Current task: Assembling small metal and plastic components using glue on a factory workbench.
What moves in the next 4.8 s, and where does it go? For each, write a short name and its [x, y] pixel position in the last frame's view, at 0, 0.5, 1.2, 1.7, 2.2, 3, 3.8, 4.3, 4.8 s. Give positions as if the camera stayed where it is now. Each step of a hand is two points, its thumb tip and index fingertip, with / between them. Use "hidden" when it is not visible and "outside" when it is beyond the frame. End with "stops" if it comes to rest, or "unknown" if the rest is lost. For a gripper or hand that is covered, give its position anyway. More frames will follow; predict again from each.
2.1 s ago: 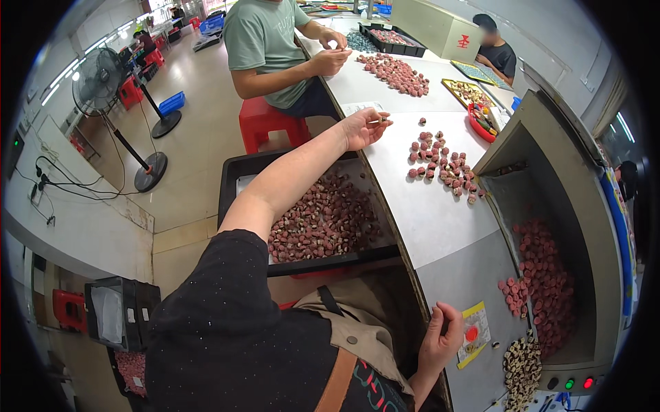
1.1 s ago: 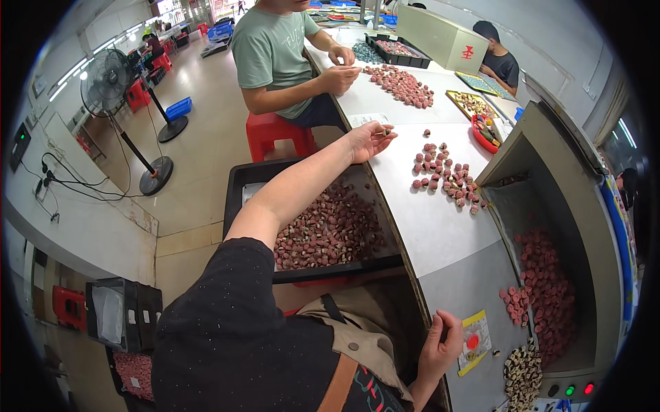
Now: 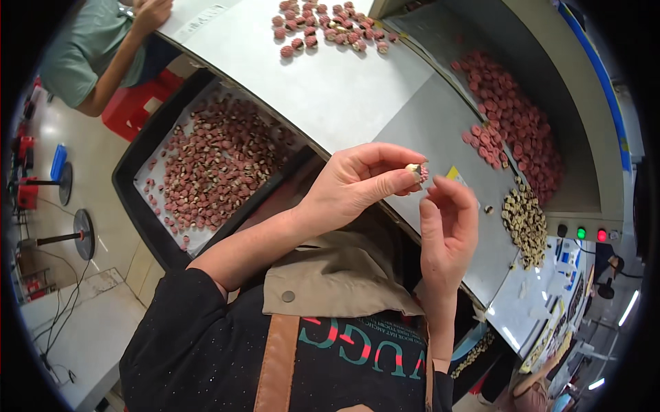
figurine head with pink hat: [417, 172] [432, 162] [437, 156] [440, 154] [442, 139] [443, 143] stops
left hand: [405, 175]/[418, 161] [415, 161]/[434, 150] [417, 162]/[434, 143] [423, 161]/[434, 145] [423, 147]/[436, 131] [428, 149]/[440, 135] [424, 145]/[434, 136] [426, 153]/[432, 120] [431, 153]/[433, 116]
right hand: [427, 202]/[438, 180] [432, 178]/[443, 159] [432, 171]/[446, 149] [437, 168]/[452, 146] [441, 154]/[456, 133] [441, 154]/[453, 137] [438, 151]/[450, 138] [447, 154]/[448, 139] [453, 155]/[451, 140]

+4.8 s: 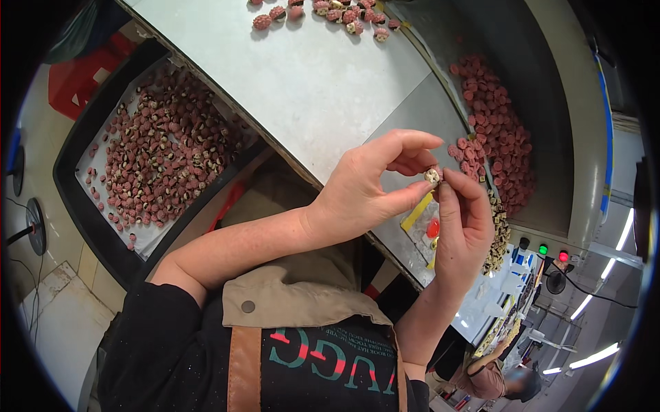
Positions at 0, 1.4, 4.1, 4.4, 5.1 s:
cream and brown figurine head: hidden [462, 230] [462, 230] [462, 230] [456, 248]
right hand: [447, 189]/[447, 171] [341, 201]/[343, 193] unknown

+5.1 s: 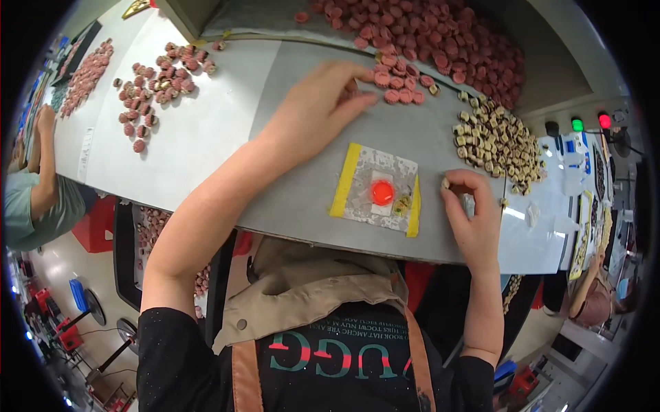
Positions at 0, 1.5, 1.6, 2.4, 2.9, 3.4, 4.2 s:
cream and brown figurine head: [445, 183] [392, 196] [388, 192] [375, 198] [389, 231] [380, 232] hidden
small pink plastic cap: [367, 78] [349, 189] [350, 194] [370, 191] [386, 226] [377, 227] hidden
left hand: [369, 102]/[367, 84] [332, 187]/[356, 166] [331, 191]/[357, 172] [356, 201]/[367, 183] [375, 234]/[380, 193] [376, 242]/[381, 202] [205, 72]/[207, 52]
right hand: [450, 194]/[452, 179] [402, 204]/[398, 188] [397, 200]/[394, 184] [376, 209]/[383, 190] [372, 240]/[386, 211] [377, 235]/[384, 219] [422, 224]/[430, 205]

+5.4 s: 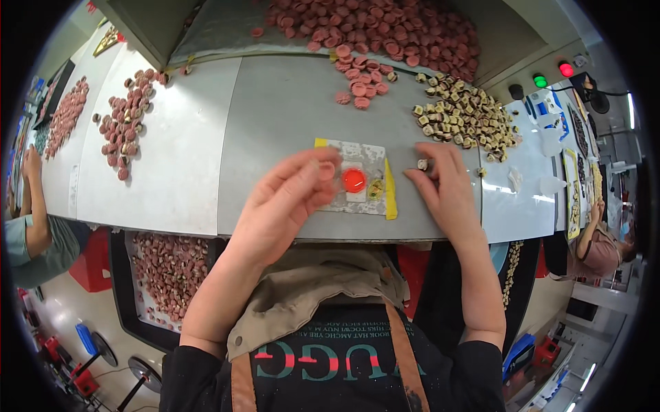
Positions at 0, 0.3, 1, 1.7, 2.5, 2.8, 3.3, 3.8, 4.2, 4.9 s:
cream and brown figurine head: [423, 165] [425, 170] [356, 185] [353, 191] [361, 211] hidden hidden hidden hidden hidden
small pink plastic cap: [326, 170] [323, 171] [324, 179] [346, 187] [357, 206] hidden hidden hidden hidden hidden
cream and brown figurine head: hidden hidden hidden hidden hidden hidden [442, 139] [419, 156] [410, 158] [406, 163]
small pink plastic cap: hidden hidden hidden hidden hidden hidden [355, 100] [304, 109] [330, 180] [319, 175]
left hand: [313, 165]/[330, 152] [301, 168]/[326, 148] [307, 178]/[328, 158] [336, 196]/[343, 176] [363, 221]/[362, 188] [214, 114]/[215, 100] [352, 114]/[353, 96] [306, 120]/[303, 109] [312, 174]/[334, 160] [300, 172]/[325, 153]
right hand: [416, 172]/[421, 154] [433, 175]/[433, 165] [369, 188]/[362, 174] [353, 202]/[360, 183] [367, 212]/[370, 193] [433, 144]/[442, 123] [445, 147]/[451, 138] [425, 164]/[417, 148] [420, 173]/[416, 147] [416, 165]/[415, 155]

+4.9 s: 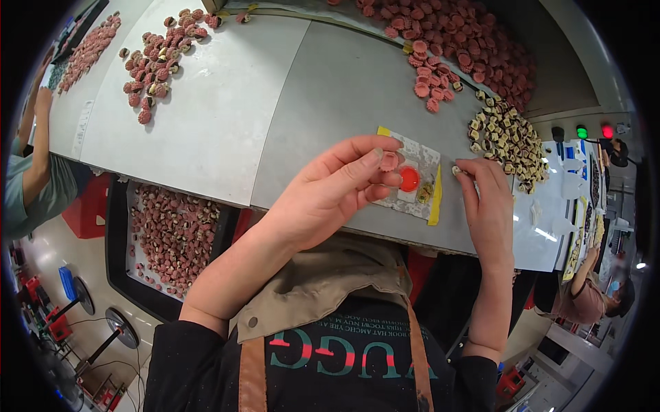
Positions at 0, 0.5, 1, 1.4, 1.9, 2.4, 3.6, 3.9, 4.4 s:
cream and brown figurine head: [457, 170] [415, 184] [418, 178] [412, 178] [419, 196] [414, 212] hidden hidden hidden
small pink plastic cap: [388, 161] [391, 160] [398, 167] [405, 173] [415, 191] [410, 206] hidden hidden hidden
left hand: [372, 153]/[396, 140] [375, 157]/[394, 141] [384, 166]/[400, 150] [397, 186]/[405, 166] [401, 198]/[413, 181] [408, 219]/[412, 167] [310, 46]/[302, 27] [370, 44]/[368, 29] [391, 29]/[383, 9]
right hand: [466, 175]/[467, 165] [426, 189]/[425, 174] [423, 187]/[422, 174] [414, 187]/[419, 172] [414, 206]/[425, 192] [403, 215]/[416, 194] [473, 155]/[483, 138] [474, 161]/[477, 147] [450, 198]/[450, 178]

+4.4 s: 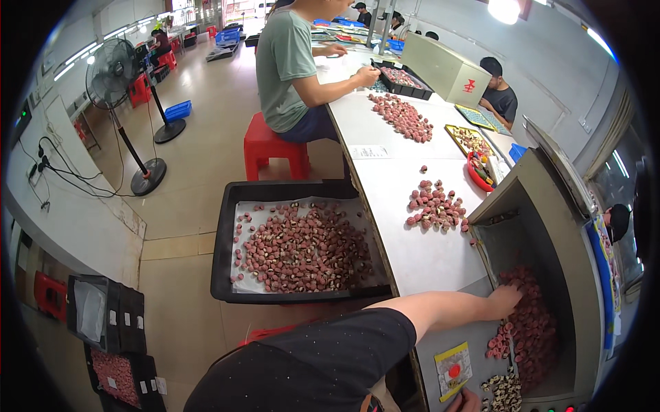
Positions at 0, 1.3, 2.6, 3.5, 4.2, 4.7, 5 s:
cream and brown figurine head: hidden [469, 396] [458, 370] [467, 362] [454, 379] [450, 379] hidden
small pink plastic cap: hidden hidden [465, 351] [465, 359] [456, 374] [451, 376] hidden
left hand: [511, 310]/[518, 297] [454, 320]/[464, 317] [465, 343]/[471, 349] [466, 350]/[469, 355] [451, 380]/[470, 363] [446, 380]/[467, 365] [461, 304]/[470, 298]
right hand: [462, 396]/[470, 388] [465, 402]/[475, 394] [459, 379]/[466, 371] [468, 370]/[476, 363] [446, 380]/[464, 372] [440, 385]/[458, 375] [448, 392]/[468, 385]

